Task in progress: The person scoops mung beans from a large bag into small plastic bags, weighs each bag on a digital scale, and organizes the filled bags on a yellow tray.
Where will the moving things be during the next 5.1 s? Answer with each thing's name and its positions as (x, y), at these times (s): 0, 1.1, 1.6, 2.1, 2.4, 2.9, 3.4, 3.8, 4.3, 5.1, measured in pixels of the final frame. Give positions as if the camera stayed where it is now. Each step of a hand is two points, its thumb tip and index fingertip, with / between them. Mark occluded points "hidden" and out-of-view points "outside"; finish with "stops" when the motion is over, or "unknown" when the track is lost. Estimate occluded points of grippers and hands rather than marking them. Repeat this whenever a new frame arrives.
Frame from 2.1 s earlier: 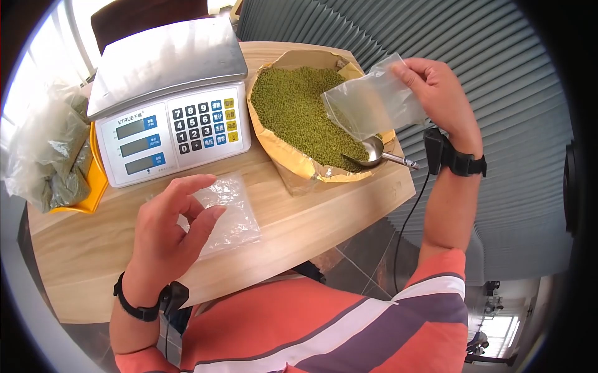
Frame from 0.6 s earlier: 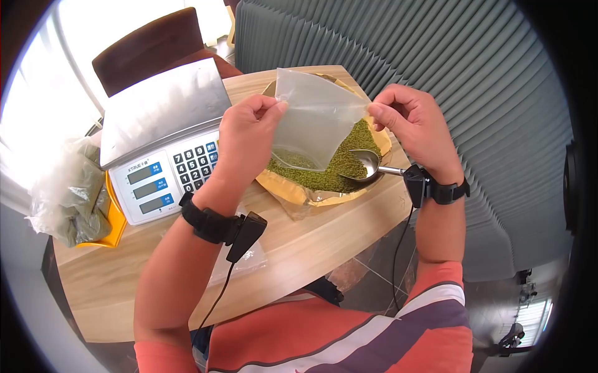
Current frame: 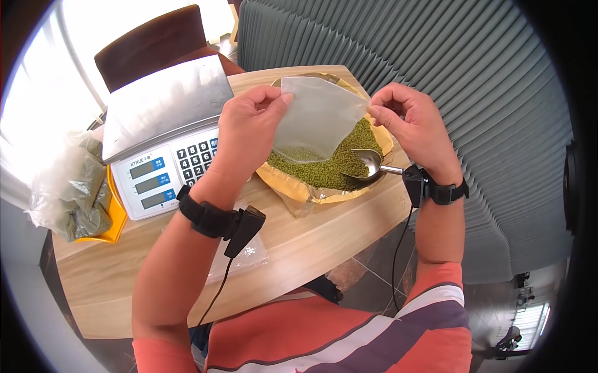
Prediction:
clear plastic zip bag: (318, 118) (351, 96) (350, 87) (247, 193) (213, 243) stops
left hand: (287, 96)/(286, 100) (279, 100)/(267, 87) (302, 121)/(306, 126) (191, 220)/(181, 189) (179, 270)/(164, 245) (191, 268)/(189, 235) (195, 276)/(189, 239) (193, 279)/(187, 240) (135, 260)/(134, 238) (57, 169)/(49, 160)
right hand: (372, 108)/(374, 113) (385, 82)/(385, 88) (410, 95)/(403, 93) (317, 194)/(321, 159) (254, 238)/(242, 217) (248, 254)/(233, 229) (252, 257)/(235, 228) (253, 258)/(235, 229) (252, 255)/(233, 229) (257, 252)/(244, 239)

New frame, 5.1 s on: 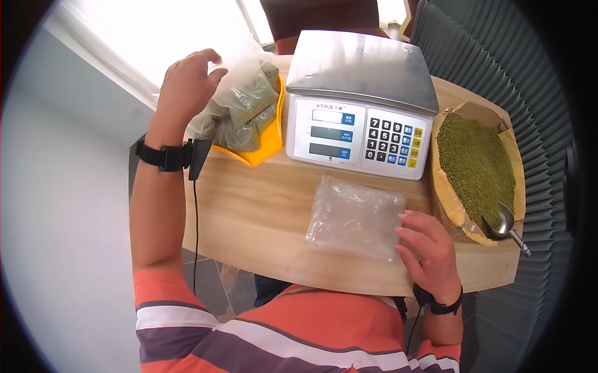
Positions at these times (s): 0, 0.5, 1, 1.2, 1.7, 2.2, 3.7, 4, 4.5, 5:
clear plastic zip bag: (234, 75) (247, 85) (467, 191) (469, 208) (518, 185) (522, 172) (518, 163) (516, 164) (520, 169) (473, 197)
left hand: (222, 70)/(214, 59) (231, 55)/(219, 55) (478, 130)/(474, 126) (506, 182)/(507, 176) (438, 175)/(440, 163) (373, 202)/(377, 195) (379, 213)/(385, 208) (448, 190)/(455, 170) (475, 146)/(469, 147) (464, 144)/(459, 148)
right hand: (400, 249)/(402, 232) (398, 251)/(400, 237) (469, 215)/(418, 176) (498, 207)/(458, 177) (546, 198)/(541, 186) (542, 152)/(539, 151) (539, 138)/(534, 144) (543, 146)/(535, 147) (559, 157)/(547, 147) (523, 242)/(532, 179)

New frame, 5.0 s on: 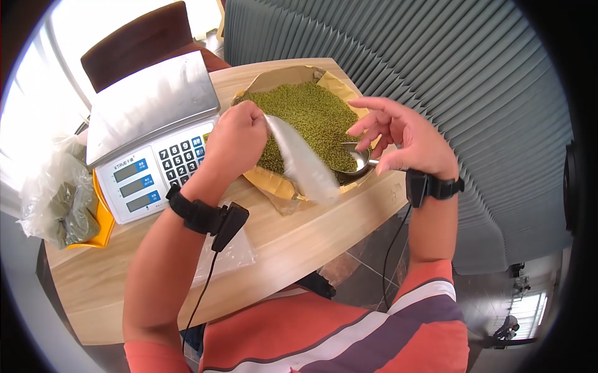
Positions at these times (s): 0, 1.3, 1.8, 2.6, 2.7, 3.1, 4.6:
clear plastic zip bag: (301, 159) (316, 93) (316, 95) (316, 99) (319, 105) (325, 81) (230, 211)
left hand: (257, 120)/(257, 125) (259, 121)/(255, 128) (260, 122)/(254, 130) (260, 122)/(256, 129) (260, 122)/(257, 129) (267, 104)/(263, 105) (178, 198)/(182, 209)
right hand: (374, 171)/(352, 104) (375, 91)/(381, 107) (380, 89)/(363, 70) (372, 84)/(366, 78) (372, 87)/(366, 79) (386, 78)/(384, 76) (299, 209)/(297, 160)

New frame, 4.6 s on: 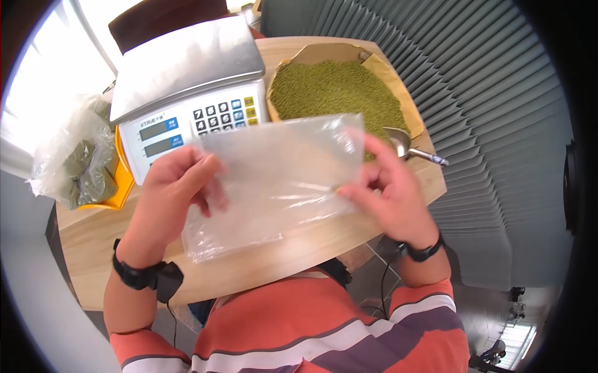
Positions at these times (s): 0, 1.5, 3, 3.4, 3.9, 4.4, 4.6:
clear plastic zip bag: (278, 177) (236, 217) stops
clear plastic zip bag: hidden hidden (240, 162) (390, 105) (396, 78) (386, 73) (391, 70)
left hand: (213, 159)/(216, 172) (123, 200)/(112, 173) (178, 178)/(162, 174) (189, 199)/(186, 192) (200, 197)/(197, 194) (204, 201)/(204, 198) (206, 201)/(205, 199)
right hand: (345, 187)/(348, 135) (274, 231)/(260, 205) (306, 157)/(238, 152) (422, 113)/(420, 103) (417, 61)/(417, 59) (401, 58)/(398, 48) (406, 57)/(403, 46)

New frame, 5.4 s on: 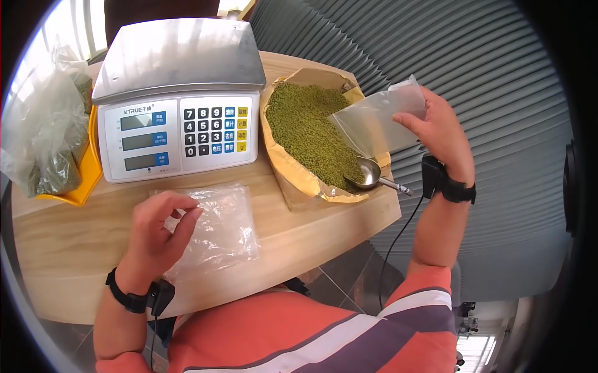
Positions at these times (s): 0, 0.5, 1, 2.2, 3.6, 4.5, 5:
clear plastic zip bag: (378, 119) (380, 116) (387, 116) (182, 221) (218, 229) (396, 121) (392, 127)
left hand: (195, 212)/(193, 209) (194, 211)/(194, 208) (192, 213)/(195, 210) (117, 208)/(129, 217) (161, 213)/(170, 208) (166, 209)/(175, 190) (175, 213)/(180, 195)
right hand: (397, 117)/(394, 101) (411, 95)/(404, 102) (423, 102)/(412, 105) (252, 229)/(251, 228) (280, 191)/(268, 201) (431, 94)/(426, 97) (447, 106)/(441, 105)

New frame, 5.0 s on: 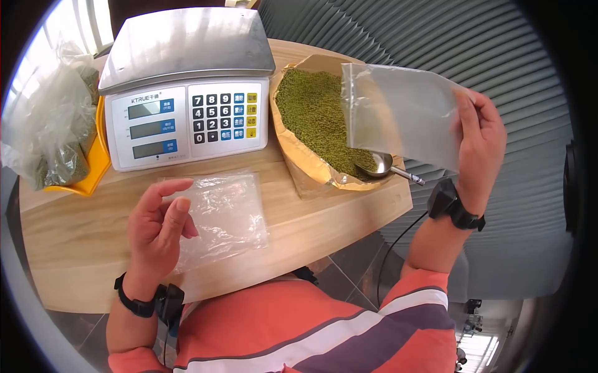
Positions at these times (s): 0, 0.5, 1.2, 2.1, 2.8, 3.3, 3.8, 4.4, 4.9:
clear plastic zip bag: (404, 114) (223, 207) (213, 233) stops
clear plastic zip bag: hidden hidden hidden (17, 165) (7, 156) (137, 170) (274, 154) (270, 158) (260, 153)
left hand: (182, 199)/(187, 182) (178, 216)/(181, 207) (169, 217)/(150, 211) (167, 239)/(154, 185) unknown
right hand: (459, 94)/(453, 93) (297, 160)/(291, 159) (249, 227)/(237, 198) (261, 245)/(242, 198) (276, 229)/(271, 206) (251, 247)/(242, 198) (292, 184)/(274, 149) (302, 183)/(284, 150) (288, 195)/(273, 156)

